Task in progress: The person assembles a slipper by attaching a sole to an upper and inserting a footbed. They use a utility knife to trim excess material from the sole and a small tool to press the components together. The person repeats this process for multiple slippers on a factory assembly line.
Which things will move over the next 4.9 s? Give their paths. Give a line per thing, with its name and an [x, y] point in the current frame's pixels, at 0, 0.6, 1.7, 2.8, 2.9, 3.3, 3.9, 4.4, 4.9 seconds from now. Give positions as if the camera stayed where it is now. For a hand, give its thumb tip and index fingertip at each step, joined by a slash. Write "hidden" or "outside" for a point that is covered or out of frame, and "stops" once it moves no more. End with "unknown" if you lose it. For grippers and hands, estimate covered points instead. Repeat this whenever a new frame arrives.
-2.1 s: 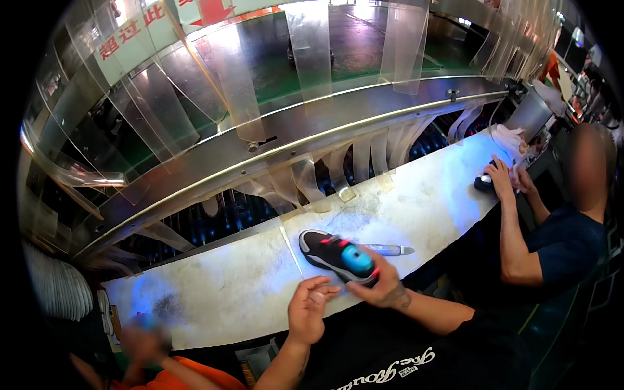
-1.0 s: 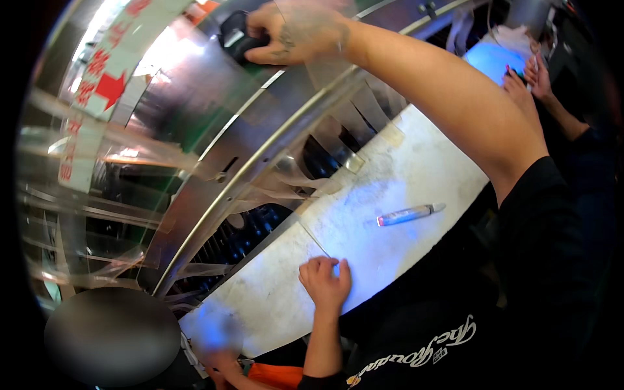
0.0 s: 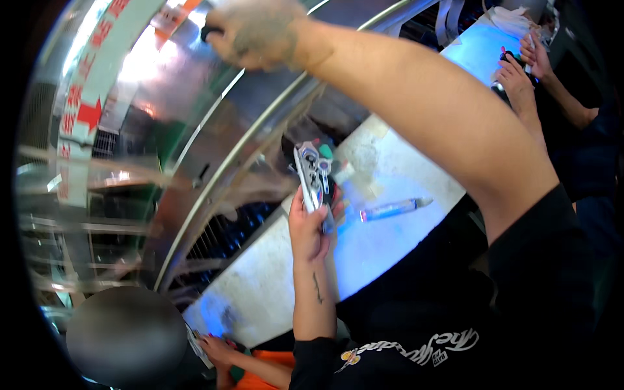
black and silver shoe upper with red loops: [316, 181] [300, 269] [311, 290] [311, 290] [312, 291] [312, 293] [292, 270] [307, 284] [319, 283]
black shoe sole with blue heel: [210, 34] [340, 240] [337, 264] [335, 263] [335, 264] [336, 265] [329, 261] [351, 321] [350, 328]
left hand: [325, 207]/[313, 179] [327, 295]/[304, 278] [314, 255]/[314, 250] [313, 254]/[313, 250] [311, 255]/[313, 251] [315, 256]/[314, 256] [313, 289]/[290, 288] [324, 307]/[305, 297] [327, 330]/[325, 321]
right hand: [208, 38]/[209, 25] [374, 277]/[366, 273] [329, 252]/[327, 246] [329, 251]/[326, 245] [329, 253]/[325, 247] [331, 255]/[328, 251] [364, 294]/[351, 266] [359, 319]/[351, 305] [353, 333]/[345, 315]

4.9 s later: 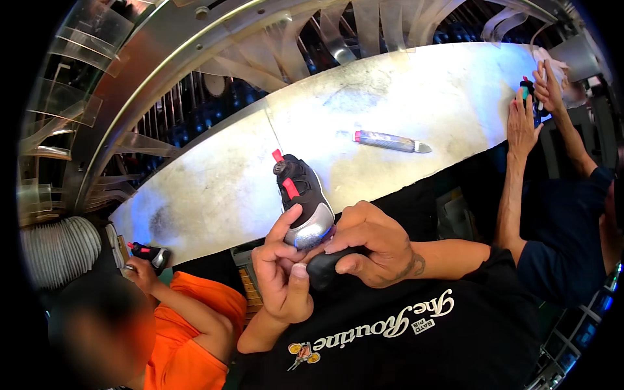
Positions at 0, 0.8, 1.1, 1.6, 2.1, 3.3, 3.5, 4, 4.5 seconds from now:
black and silver shoe upper with red loops: [303, 198] [304, 213] [306, 214] [307, 207] [320, 200] [342, 200] [342, 198] [346, 196] [356, 185]
black shoe sole with blue heel: [331, 267] [328, 265] [325, 267] [329, 256] [330, 253] [363, 236] [365, 235] [365, 229] [371, 213]
left hand: [298, 265]/[296, 252] [325, 278]/[303, 268] [320, 278]/[300, 269] [321, 267]/[284, 253] [340, 260]/[311, 249] [370, 244]/[335, 238] [375, 248]/[339, 241] [375, 236]/[343, 230] [371, 224]/[347, 219]
right hand: [333, 275]/[328, 248] [333, 270]/[335, 255] [330, 270]/[335, 258] [326, 262]/[343, 237] [349, 247]/[323, 215] [387, 233]/[362, 209] [389, 233]/[362, 209] [380, 236]/[362, 198] [392, 209]/[387, 177]

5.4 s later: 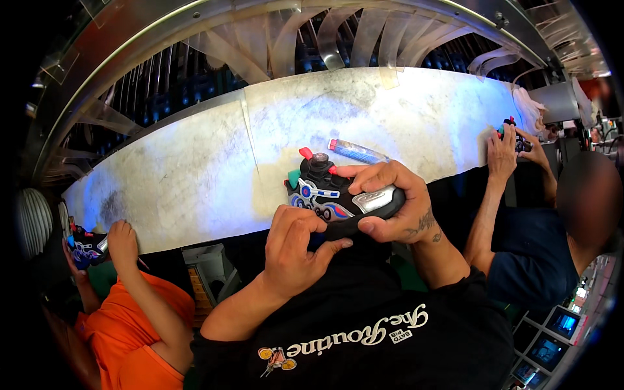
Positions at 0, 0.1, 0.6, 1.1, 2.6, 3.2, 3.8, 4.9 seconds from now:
black and silver shoe upper with red loops: [333, 193] [333, 192] [336, 190] [344, 186] [275, 203] [292, 203] [280, 192] [308, 191]
black shoe sole with blue heel: [343, 226] [343, 227] [346, 225] [352, 215] [274, 258] [288, 278] [273, 243] [295, 263]
left hand: [346, 240]/[321, 229] [345, 239]/[321, 228] [345, 232]/[325, 219] [352, 223]/[348, 186] [238, 254]/[253, 212] [300, 277]/[293, 242] [267, 245]/[251, 204] [311, 266]/[299, 227]
right hand: [358, 229]/[363, 193] [357, 232]/[362, 194] [363, 227]/[366, 192] [365, 222]/[384, 178] [277, 272]/[287, 247] [305, 285]/[307, 268] [275, 268]/[287, 226] [318, 269]/[324, 249]

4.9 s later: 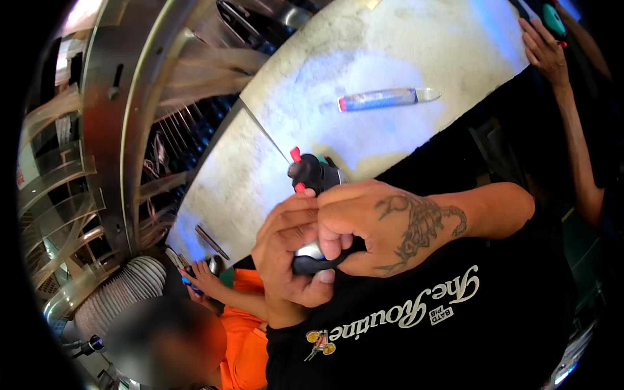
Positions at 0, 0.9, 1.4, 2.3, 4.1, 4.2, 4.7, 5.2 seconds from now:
black and silver shoe upper with red loops: [314, 190] [295, 207] [282, 201] [285, 225] [278, 192] [273, 191] [270, 187] [284, 178]
black shoe sole with blue heel: [317, 264] [296, 258] [284, 250] [293, 260] [277, 229] [270, 230] [271, 215] [302, 193]
left hand: [336, 261]/[317, 228] [309, 284]/[264, 234] [308, 271]/[252, 228] [266, 295]/[266, 241] [258, 226]/[235, 208] [286, 229]/[239, 205] [279, 210]/[240, 196] [279, 196]/[250, 186]
right hand: [345, 260]/[340, 246] [316, 258]/[319, 240] [307, 247]/[305, 229] [303, 244]/[274, 206] [300, 232]/[300, 207] [293, 228]/[295, 206] [294, 216]/[293, 190] [306, 203]/[304, 176]

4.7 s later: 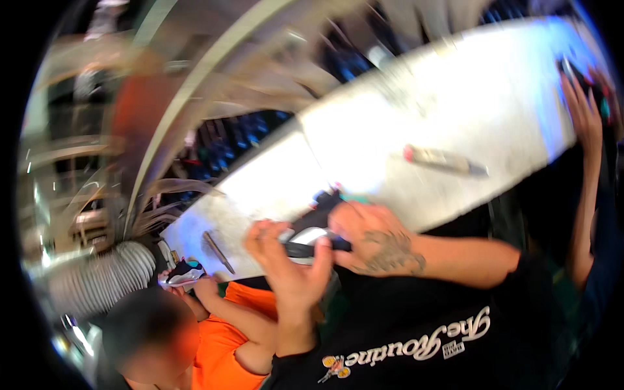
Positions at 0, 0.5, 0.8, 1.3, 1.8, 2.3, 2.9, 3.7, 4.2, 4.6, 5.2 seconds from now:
black and silver shoe upper with red loops: [317, 220] [332, 215] [331, 207] [339, 222] [334, 193] [339, 180] [318, 224] [319, 212] [346, 215] [355, 234] [356, 246]
black shoe sole with blue heel: [312, 250] [348, 233] [353, 235] [359, 252] [358, 246] [357, 233] [349, 257] [337, 243] [356, 256] [362, 287] [360, 301]
left hand: [319, 245]/[285, 224] [322, 231]/[296, 214] [320, 215]/[291, 209] [339, 249]/[316, 208] [371, 277]/[358, 260] [372, 255]/[362, 265] [361, 281]/[338, 271] [358, 263]/[314, 234] [383, 274]/[339, 249] [387, 290]/[336, 275] [378, 292]/[329, 249]
right hand: [334, 253]/[340, 229] [343, 241]/[352, 217] [366, 219]/[371, 193] [322, 196]/[331, 183] [293, 173]/[310, 171] [294, 161]/[303, 162] [268, 215]/[285, 196] [355, 261]/[337, 219] [368, 241]/[370, 235] [371, 283]/[383, 267] [376, 286]/[373, 280]

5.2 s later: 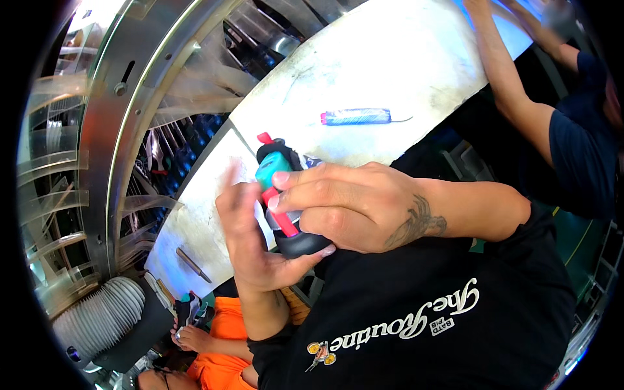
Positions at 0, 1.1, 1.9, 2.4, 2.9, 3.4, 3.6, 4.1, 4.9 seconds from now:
black and silver shoe upper with red loops: [283, 183] [264, 208] [255, 210] [252, 208] [266, 192] [261, 188] [255, 181] [276, 177] [275, 184]
black shoe sole with blue heel: [304, 244] [287, 248] [272, 248] [269, 248] [277, 220] [271, 211] [263, 206] [284, 204] [277, 213]
left hand: [332, 241]/[252, 184] [299, 254]/[266, 226] [284, 251]/[238, 217] [282, 246]/[233, 208] [285, 225]/[241, 195] [273, 213]/[236, 192] [266, 204]/[244, 193] [291, 199]/[275, 203] [289, 197]/[265, 210]
right hand: [318, 225]/[304, 209] [310, 236]/[295, 212] [291, 236]/[276, 215] [290, 232]/[280, 215] [301, 204]/[278, 158] [301, 211]/[284, 184] [294, 211]/[275, 165] [304, 204]/[282, 144] [286, 210]/[279, 156]

